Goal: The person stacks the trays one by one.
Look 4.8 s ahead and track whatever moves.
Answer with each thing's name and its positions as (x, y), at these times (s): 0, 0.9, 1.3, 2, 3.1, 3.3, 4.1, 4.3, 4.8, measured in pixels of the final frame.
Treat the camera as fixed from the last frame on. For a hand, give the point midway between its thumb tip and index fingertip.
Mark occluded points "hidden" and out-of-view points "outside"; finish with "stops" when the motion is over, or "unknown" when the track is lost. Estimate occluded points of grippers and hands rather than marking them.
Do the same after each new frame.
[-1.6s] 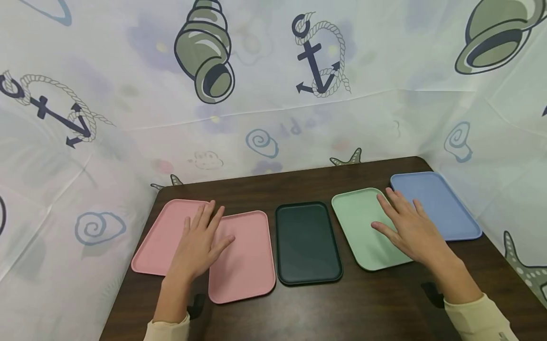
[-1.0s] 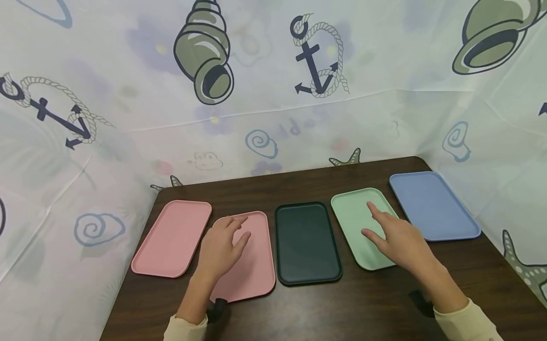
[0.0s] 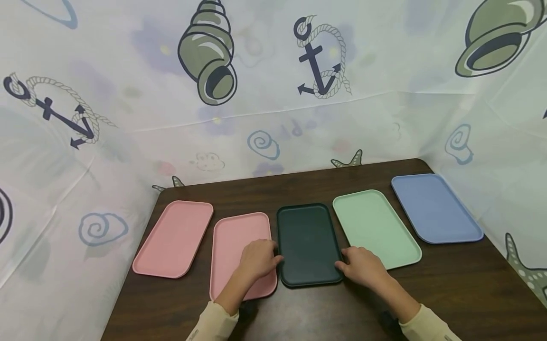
dark green tray: (309, 244) (309, 238) (304, 226) (303, 223) (307, 220) stops
left hand: (272, 256) (272, 248) (269, 237) (268, 235) (271, 227) (263, 231) (200, 283) (202, 281) (205, 284)
right hand: (331, 259) (332, 249) (326, 236) (323, 233) (325, 231) (324, 233) (279, 268) (275, 270) (269, 269)

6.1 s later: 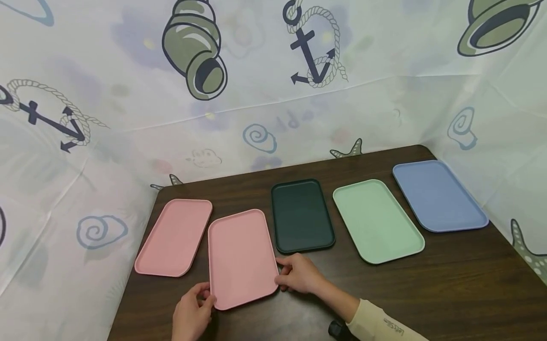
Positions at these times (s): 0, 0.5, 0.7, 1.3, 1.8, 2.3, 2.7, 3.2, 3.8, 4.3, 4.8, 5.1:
pink tray: (243, 258) (258, 241) (267, 234) (293, 219) (305, 217) stops
left hand: (207, 290) (223, 272) (232, 265) (257, 246) (269, 240) (269, 240) (269, 239) (270, 237) (271, 237) (274, 245) (272, 245) (276, 251)
right hand: (269, 269) (285, 255) (295, 250) (318, 238) (328, 232) (326, 231) (326, 230) (326, 227) (326, 227) (326, 228) (327, 228) (331, 229)

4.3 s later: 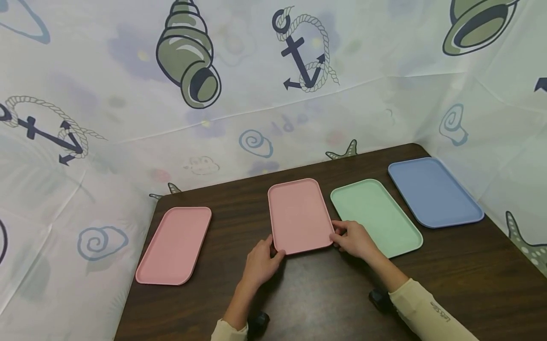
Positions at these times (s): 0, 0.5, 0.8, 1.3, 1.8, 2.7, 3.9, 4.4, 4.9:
left hand: (273, 248) (271, 248) (275, 253) (302, 255) (346, 269) (356, 256) (349, 252) (346, 253) (345, 247)
right hand: (324, 229) (325, 229) (328, 229) (361, 223) (408, 225) (412, 231) (413, 248) stops

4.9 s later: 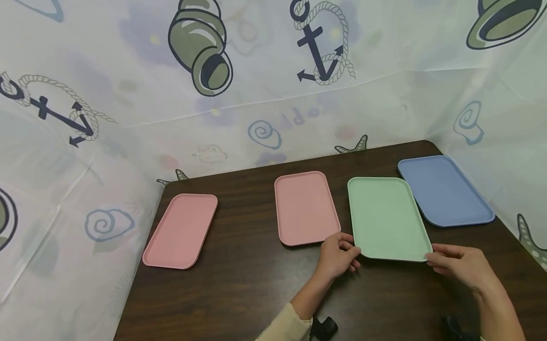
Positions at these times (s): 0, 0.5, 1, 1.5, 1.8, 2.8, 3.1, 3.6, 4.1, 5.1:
light green tray: (388, 218) (373, 208) (342, 205) (322, 206) (311, 205) (307, 205) (306, 204) (306, 205) (305, 209) (305, 210)
left hand: (351, 245) (334, 238) (305, 238) (286, 239) (278, 237) (273, 232) (273, 231) (273, 232) (272, 237) (272, 238)
right hand: (421, 251) (405, 240) (375, 234) (352, 232) (341, 229) (332, 224) (331, 224) (331, 226) (329, 234) (329, 235)

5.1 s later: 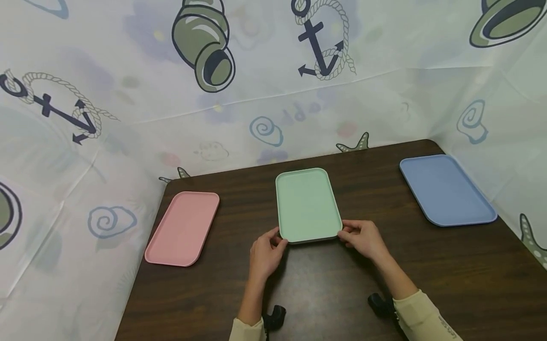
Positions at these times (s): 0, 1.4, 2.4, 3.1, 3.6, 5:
blue tray: (447, 189) (447, 189) (447, 189) (447, 189) (447, 189) (447, 205)
left hand: (276, 233) (269, 224) (382, 245) (413, 222) (426, 215) (413, 227)
right hand: (333, 228) (376, 220) (476, 220) (488, 213) (485, 207) unknown

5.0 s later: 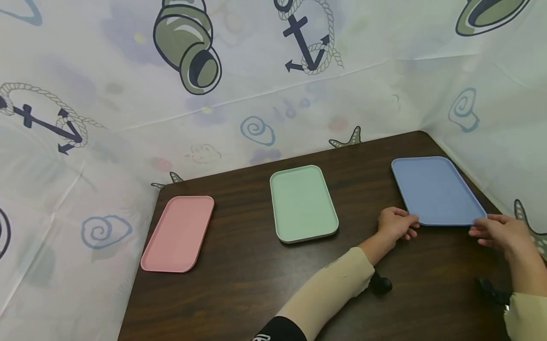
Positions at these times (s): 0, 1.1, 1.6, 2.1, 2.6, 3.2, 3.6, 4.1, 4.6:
blue tray: (437, 191) (418, 171) (395, 167) (365, 171) (340, 183) (313, 193) (304, 198) stops
left hand: (406, 215) (383, 200) (361, 199) (333, 206) (307, 219) (282, 229) (272, 233) stops

